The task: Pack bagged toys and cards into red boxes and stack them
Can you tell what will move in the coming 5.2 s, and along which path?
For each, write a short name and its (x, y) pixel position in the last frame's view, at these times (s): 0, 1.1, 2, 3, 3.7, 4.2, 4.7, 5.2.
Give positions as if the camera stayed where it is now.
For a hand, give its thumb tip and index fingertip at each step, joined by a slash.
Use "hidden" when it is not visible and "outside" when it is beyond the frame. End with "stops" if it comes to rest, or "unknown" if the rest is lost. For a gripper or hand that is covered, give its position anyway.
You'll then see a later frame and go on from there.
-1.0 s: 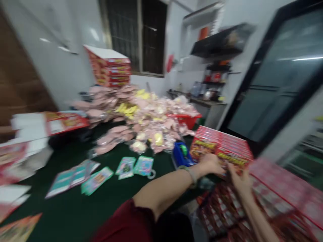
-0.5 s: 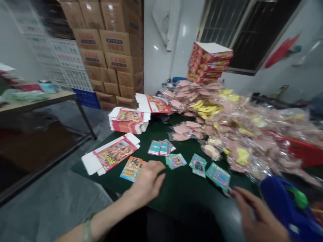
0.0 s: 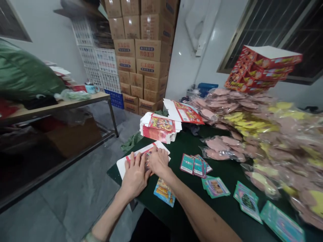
red printed toy box: (145, 159) (242, 214) (241, 214) (254, 222) (260, 232) outside (274, 241) (255, 221)
left hand: (149, 168)/(145, 155) (227, 208)/(222, 210) (224, 199)/(212, 168) (226, 185)/(223, 173) (230, 202)/(256, 212) (271, 231)/(272, 220) (259, 230)/(286, 234) (236, 210)/(258, 213)
right hand: (152, 155)/(155, 147) (285, 217)/(291, 210) (272, 220)/(276, 207) (305, 235)/(299, 216) outside/(299, 231) outside/(289, 227) outside/(291, 228) (282, 236)/(294, 223)

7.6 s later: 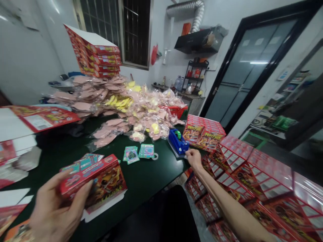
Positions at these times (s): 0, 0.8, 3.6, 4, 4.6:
red printed toy box: (97, 185) (92, 191) hidden (76, 206) (104, 196)
pink toy in clear bag: hidden hidden (100, 135) (99, 129) (120, 166)
left hand: (93, 180)/(77, 169) (89, 191)/(78, 177) unknown
right hand: (189, 146)/(190, 145) (96, 180)/(115, 155) (95, 140)/(97, 135) (98, 129)/(100, 128) (129, 153)/(119, 157)

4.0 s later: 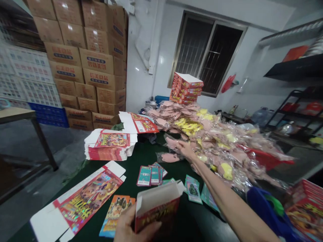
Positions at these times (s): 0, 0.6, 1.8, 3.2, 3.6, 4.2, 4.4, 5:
red printed toy box: (157, 212) (188, 229) (175, 229) outside outside outside outside outside
pink toy in clear bag: (174, 144) (216, 209) (185, 225) hidden hidden hidden hidden hidden
small bunch of trading cards: hidden hidden hidden hidden (139, 183) (142, 179) (143, 179) (169, 190)
left hand: (158, 219)/(154, 209) outside/(190, 227) outside/(180, 228) outside outside outside outside outside
right hand: (175, 144)/(174, 143) (231, 201)/(215, 196) (203, 223)/(195, 216) outside/(168, 239) unknown

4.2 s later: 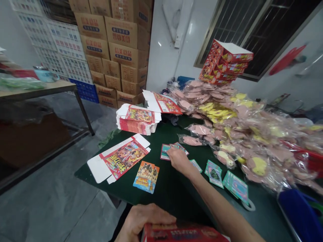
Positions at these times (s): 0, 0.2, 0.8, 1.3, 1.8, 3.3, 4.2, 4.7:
red printed toy box: (184, 234) (185, 235) (182, 241) (181, 241) (168, 223) (202, 208) (216, 213) (217, 209)
small bunch of trading cards: (166, 152) (167, 152) (193, 167) (193, 167) (211, 170) hidden hidden hidden
left hand: (165, 232)/(175, 220) (166, 234)/(176, 224) outside/(182, 223) outside/(183, 225) (170, 232)/(169, 214) (197, 218)/(188, 184) (187, 188)/(194, 183) (198, 183)/(198, 177)
right hand: (169, 154)/(167, 157) (171, 155)/(165, 151) (184, 173)/(192, 167) (191, 173)/(187, 175) (212, 167)/(208, 162) (212, 212)/(210, 203) (243, 220)/(241, 218) (243, 222)/(242, 211)

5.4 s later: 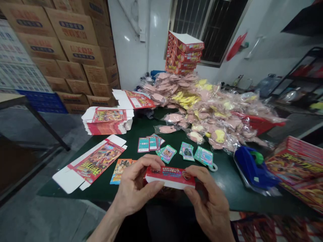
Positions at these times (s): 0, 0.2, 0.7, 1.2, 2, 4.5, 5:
left hand: (162, 181)/(159, 171) (158, 174)/(156, 166) (160, 168)/(160, 169) (154, 173)/(160, 173) (156, 174)/(161, 179) unknown
right hand: (186, 185)/(185, 172) (185, 182)/(179, 172) (188, 182)/(181, 174) (189, 190)/(180, 176) (188, 191)/(180, 179) (274, 161)/(272, 162) (274, 174)/(272, 172)

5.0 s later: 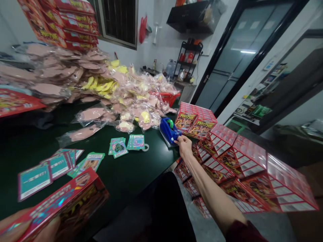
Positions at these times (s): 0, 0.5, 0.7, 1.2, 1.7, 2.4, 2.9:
red printed toy box: hidden (61, 213) (52, 219) (43, 233) (44, 235) (51, 220) (53, 223)
right hand: (180, 133)/(179, 133) (177, 141)/(177, 144) (150, 164)/(150, 165) (53, 221)/(87, 170) (53, 224)/(75, 178) (58, 226)/(86, 179) (112, 199)/(112, 185)

